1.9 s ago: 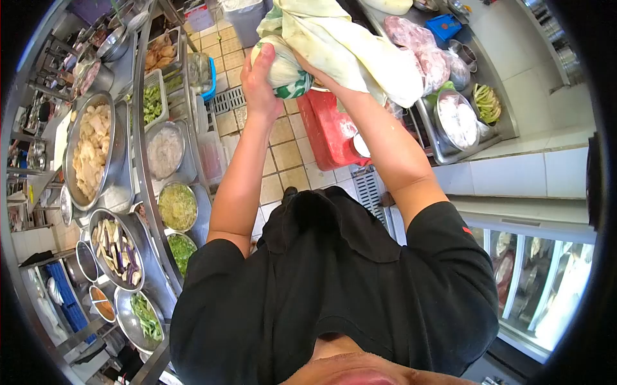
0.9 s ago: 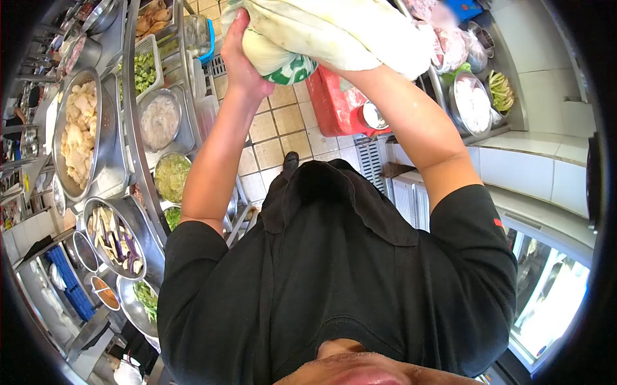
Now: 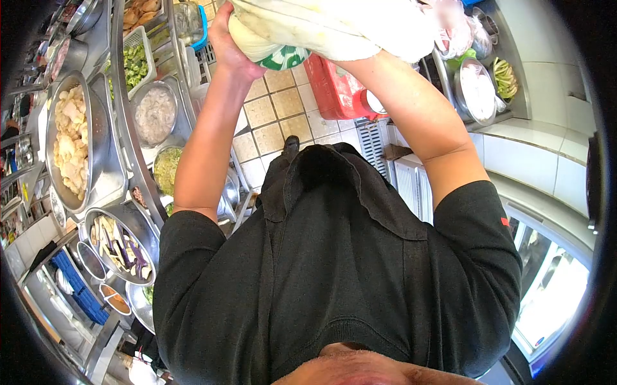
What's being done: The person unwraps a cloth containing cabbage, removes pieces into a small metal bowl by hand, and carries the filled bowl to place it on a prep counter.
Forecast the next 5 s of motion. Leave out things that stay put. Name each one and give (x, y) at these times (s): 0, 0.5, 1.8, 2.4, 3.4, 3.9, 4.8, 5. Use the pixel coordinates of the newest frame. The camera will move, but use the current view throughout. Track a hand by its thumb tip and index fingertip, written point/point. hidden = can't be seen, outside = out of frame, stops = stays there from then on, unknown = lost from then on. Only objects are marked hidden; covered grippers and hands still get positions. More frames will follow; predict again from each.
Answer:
pale yellow cloth with green print: (308, 29) (298, 30) (330, 7) (321, 31) (363, 15) (345, 27) (322, 61) (301, 78)
left hand: (222, 6)/outside (196, 12)/outside (231, 25)/outside (244, 34)/(267, 16) (221, 74)/(223, 68) (253, 78)/(253, 71) (289, 62)/(298, 54) (273, 65)/(285, 57)

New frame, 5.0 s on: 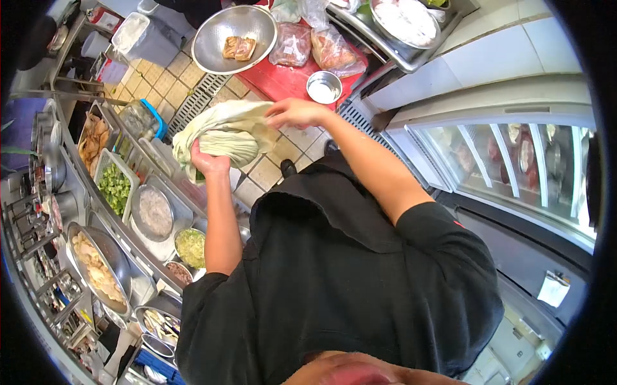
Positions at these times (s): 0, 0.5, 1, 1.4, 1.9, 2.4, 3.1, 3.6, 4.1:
pale yellow cloth with green print: (222, 135) (240, 115) (267, 75) (275, 70) (268, 69) (273, 70) (281, 78) stops
small metal bowl: (324, 88) (328, 82) (328, 81) (314, 79) (308, 67) stops
left hand: (196, 139)/(202, 124) (217, 114)/(228, 102) (256, 70)/(264, 65) (277, 66)/(278, 67) (288, 73)/(282, 72) (266, 84)/(251, 91) (249, 90)/(250, 88) (265, 83)/(263, 82) (262, 75)/(259, 74)
right hand: (270, 124)/(266, 117) (330, 107)/(333, 99) (334, 105)/(333, 102) (326, 103)/(324, 100) (280, 63)/(282, 62) (300, 62)/(294, 57) (306, 60)/(301, 56) (309, 59)/(306, 58) (331, 98)/(340, 95)

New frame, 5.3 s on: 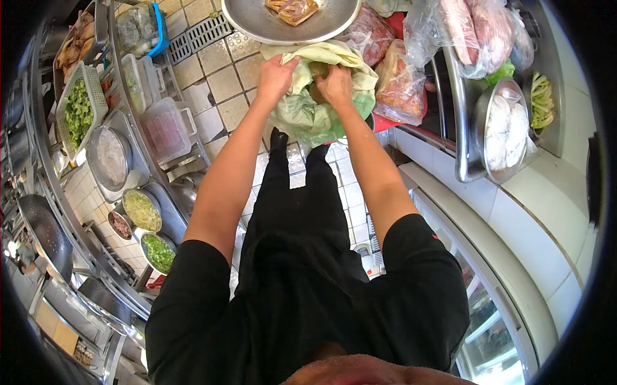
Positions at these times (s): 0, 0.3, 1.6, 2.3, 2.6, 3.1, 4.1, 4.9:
pale yellow lump of cabbage: hidden hidden (377, 142) (355, 119) (352, 125) (352, 125) (352, 125) hidden
pale yellow lump of cabbage: hidden hidden (329, 88) (326, 87) (320, 89) (320, 72) (322, 81) (353, 125)
left hand: (297, 57)/(292, 60) (297, 57)/(293, 60) (268, 41)/(270, 44) (266, 42)/(269, 43) (264, 48)/(267, 50) (262, 49)/(267, 48) (276, 42)/(278, 40) (262, 34)/(268, 33)
right hand: (319, 77)/(327, 61) (308, 79)/(321, 60) (370, 136)/(367, 128) (350, 125)/(359, 109) (326, 89)/(323, 84) (333, 64)/(336, 55) (326, 71)/(319, 72) (352, 129)/(361, 116)

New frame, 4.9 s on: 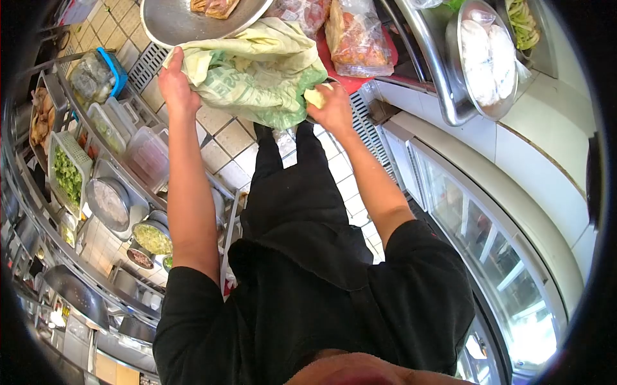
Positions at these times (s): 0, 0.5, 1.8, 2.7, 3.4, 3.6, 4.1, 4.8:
pale yellow cloth with green print: (253, 75) (250, 74) (244, 71) (233, 72) (236, 69) (237, 69) (252, 70) (242, 72)
small handful of cabbage bits: hidden hidden hidden hidden hidden (260, 72) (321, 90) hidden
left hand: (179, 49)/(187, 45) (175, 49)/(182, 44) (184, 52)/(192, 49) (175, 64)/(183, 60) (183, 59)/(191, 54) (176, 55)/(188, 50) (183, 62)/(192, 57) (185, 72)/(192, 67)
right hand: (313, 102)/(320, 86) (308, 101)/(320, 83) (253, 65)/(252, 61) (233, 65)/(238, 52) (243, 53)/(243, 46) (257, 61)/(253, 58) (313, 95)/(319, 87) (258, 75)/(258, 68)

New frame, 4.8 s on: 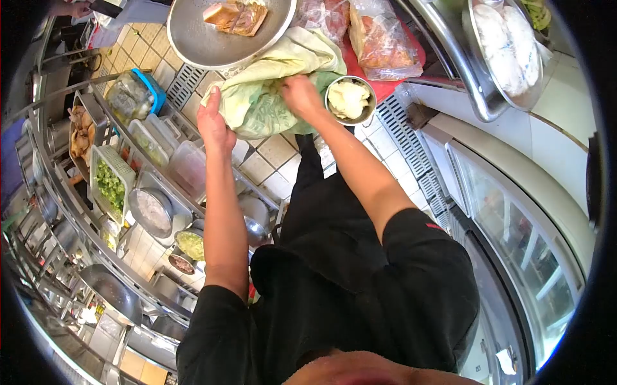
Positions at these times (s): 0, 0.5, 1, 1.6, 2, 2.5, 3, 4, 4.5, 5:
pale yellow cloth with green print: (270, 85) (271, 82) (280, 88) (280, 87) (273, 95) (225, 124) (140, 215) (489, 214) (506, 219) (474, 184)
left hand: (215, 88)/(222, 84) (211, 91)/(218, 85) (224, 92)/(231, 87) (221, 94)/(226, 88) (210, 97)/(217, 88) (122, 167)/(137, 144) (48, 329)/(36, 291) (540, 244)/(538, 233) (509, 201)/(518, 170) (378, 174)/(373, 155)
right hand: (288, 87)/(288, 80) (288, 89)/(287, 82) (352, 108)/(354, 103) (355, 84)/(357, 85) (399, 126)/(404, 125) (296, 106)/(295, 103) (233, 122)/(221, 110) (489, 207)/(499, 205) (536, 238)/(537, 229) (506, 180)/(501, 176)

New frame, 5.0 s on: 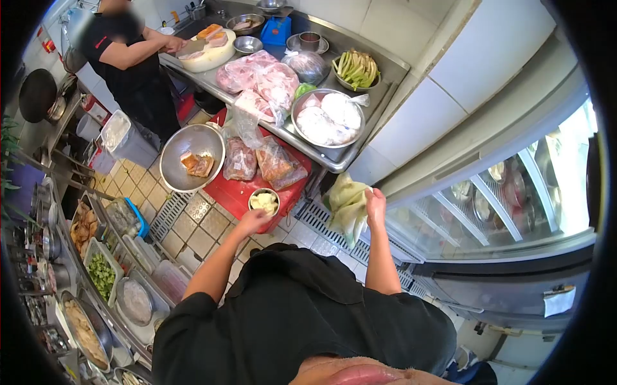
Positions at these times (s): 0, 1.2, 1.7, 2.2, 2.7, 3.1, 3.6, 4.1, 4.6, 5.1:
pale yellow cloth with green print: (347, 207) (336, 197) (332, 201) (349, 173) (311, 177) (310, 185) (314, 161) (345, 153) (338, 181) (327, 188)
left hand: (270, 220)/(268, 215) (268, 225)/(266, 220) (298, 233)/(295, 217) (307, 179)/(310, 171) (323, 146)/(326, 147) (322, 149)/(322, 142) (317, 116)/(331, 116) (351, 83)/(360, 99) (301, 150)/(299, 150) (350, 207)/(336, 176)
right hand: (368, 189)/(364, 190) (377, 171)/(374, 174) (374, 170)/(371, 170) (418, 155)/(416, 151) (325, 199)/(351, 169) (376, 175)/(368, 170) (406, 163)/(402, 147) (349, 191)/(362, 163) (390, 165)/(390, 159) (342, 173)/(346, 160)

